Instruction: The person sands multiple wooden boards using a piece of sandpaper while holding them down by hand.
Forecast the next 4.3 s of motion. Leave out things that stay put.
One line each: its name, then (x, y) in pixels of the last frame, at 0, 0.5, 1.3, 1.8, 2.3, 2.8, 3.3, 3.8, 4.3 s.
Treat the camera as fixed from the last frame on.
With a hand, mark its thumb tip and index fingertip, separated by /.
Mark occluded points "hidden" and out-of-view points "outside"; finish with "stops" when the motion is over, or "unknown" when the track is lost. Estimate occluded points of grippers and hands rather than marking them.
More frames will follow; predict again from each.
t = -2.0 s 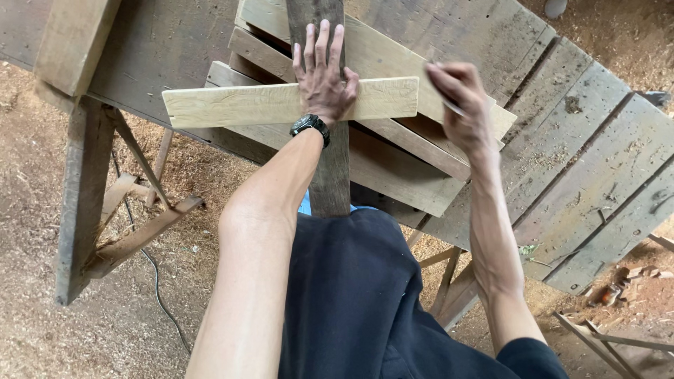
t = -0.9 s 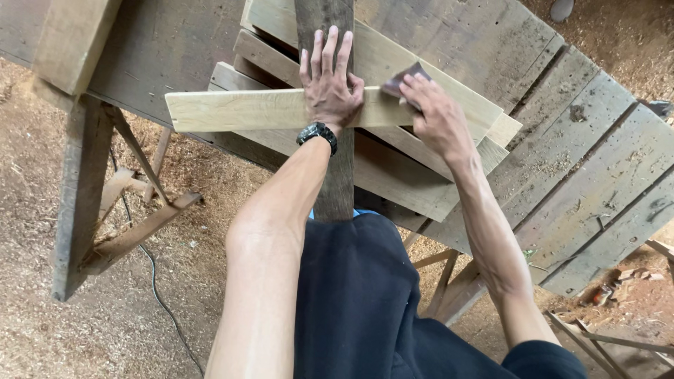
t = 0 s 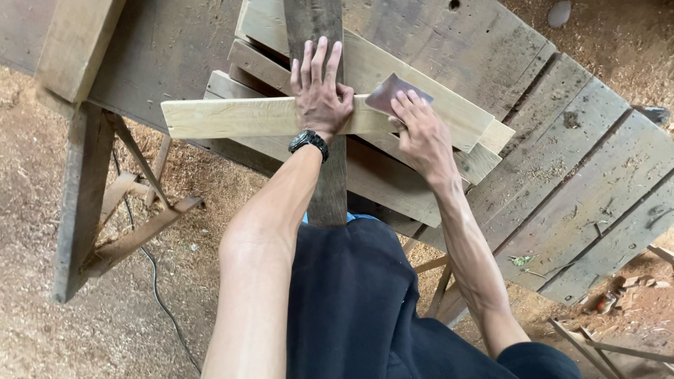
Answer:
square piece of sandpaper: (398, 98) (400, 97) (403, 91) (406, 90) (404, 109) (408, 99) (406, 112) (411, 94) (411, 115)
right hand: (396, 120)/(392, 100) (396, 126)/(399, 110) (404, 111)/(388, 81) (401, 97)/(391, 79) (405, 126)/(392, 96) (405, 109)/(395, 78) (407, 129)/(392, 96) (409, 115)/(399, 78) (411, 135)/(398, 96)

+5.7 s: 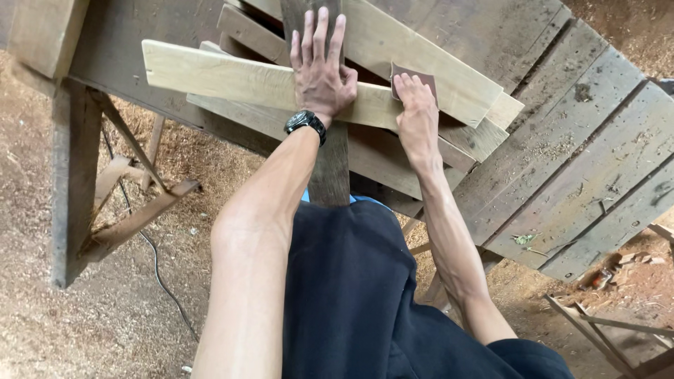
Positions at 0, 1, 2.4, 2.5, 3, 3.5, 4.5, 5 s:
square piece of sandpaper: (414, 86) (416, 94) (421, 95) (417, 84) (425, 100) (420, 83) (431, 78) (423, 76)
right hand: (410, 113)/(399, 75) (419, 120)/(401, 84) (419, 127)/(404, 92) (417, 116)/(405, 81) (426, 140)/(412, 103) (422, 120)/(411, 81) (428, 113)/(410, 79) (414, 110)/(404, 75)

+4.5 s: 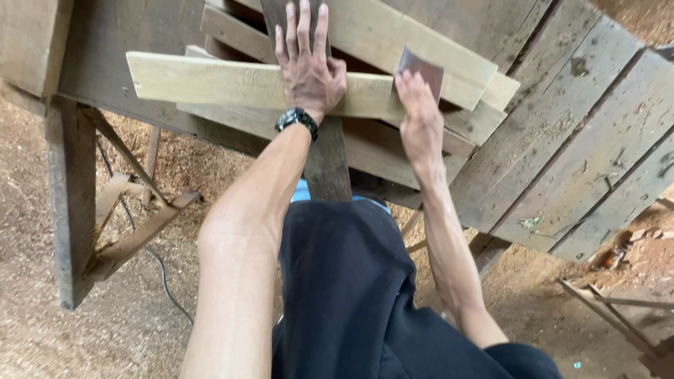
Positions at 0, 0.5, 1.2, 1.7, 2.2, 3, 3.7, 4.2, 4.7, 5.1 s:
square piece of sandpaper: (419, 75) (411, 74) (399, 74) (398, 79) (390, 73) (399, 79) (391, 80) (392, 85) (387, 80) (388, 75)
right hand: (418, 110)/(398, 77) (404, 108)/(391, 74) (398, 103)/(379, 69) (403, 118)/(374, 79) (395, 106)/(364, 71) (399, 118)/(370, 83) (392, 117)/(369, 81) (401, 119)/(371, 86) (397, 112)/(365, 84) (396, 107)/(367, 80)

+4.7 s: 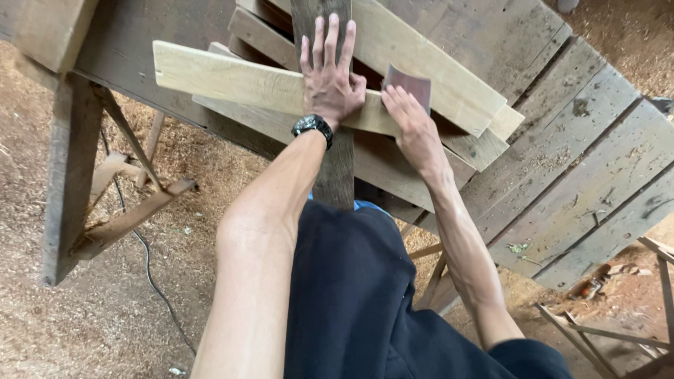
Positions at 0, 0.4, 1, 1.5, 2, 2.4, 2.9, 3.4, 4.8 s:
square piece of sandpaper: (406, 91) (408, 86) (422, 94) (415, 82) (429, 100) (425, 90) (432, 92) (428, 85) (428, 87)
right hand: (412, 122)/(384, 93) (412, 118)/(386, 89) (433, 125)/(402, 99) (417, 112)/(394, 80) (435, 130)/(408, 101) (429, 122)/(408, 87) (435, 131)/(417, 98) (423, 104)/(428, 85) (429, 105)/(431, 95)

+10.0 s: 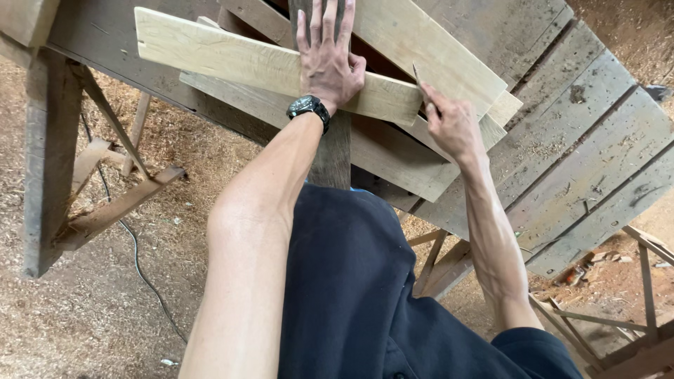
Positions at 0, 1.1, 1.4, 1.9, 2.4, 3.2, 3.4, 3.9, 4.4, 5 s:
pale narrow wooden board: (280, 68) (289, 70) (290, 66) (284, 65) (282, 68) (285, 62) (285, 63) (288, 65) (298, 57) (304, 56)
square piece of sandpaper: (418, 79) (454, 74) (446, 77) (434, 84) (474, 75) (477, 121) (470, 124) (462, 133) (461, 84) (449, 35)
left hand: (349, 57)/outside (348, 57)/outside (355, 57)/outside (350, 56)/outside (347, 48)/outside (370, 114)/(375, 75) (371, 114)/(378, 79) (373, 105)/(371, 51) (383, 84)/(351, 44) (355, 92)/(358, 43)
right hand: (431, 107)/(425, 87) (486, 80)/(475, 85) (479, 78)/(477, 93) (468, 90)/(465, 92) (481, 100)/(474, 89) (495, 139)/(485, 124) (488, 141)/(479, 128) (477, 148)/(472, 135) (463, 101)/(472, 87) (453, 49)/(451, 45)

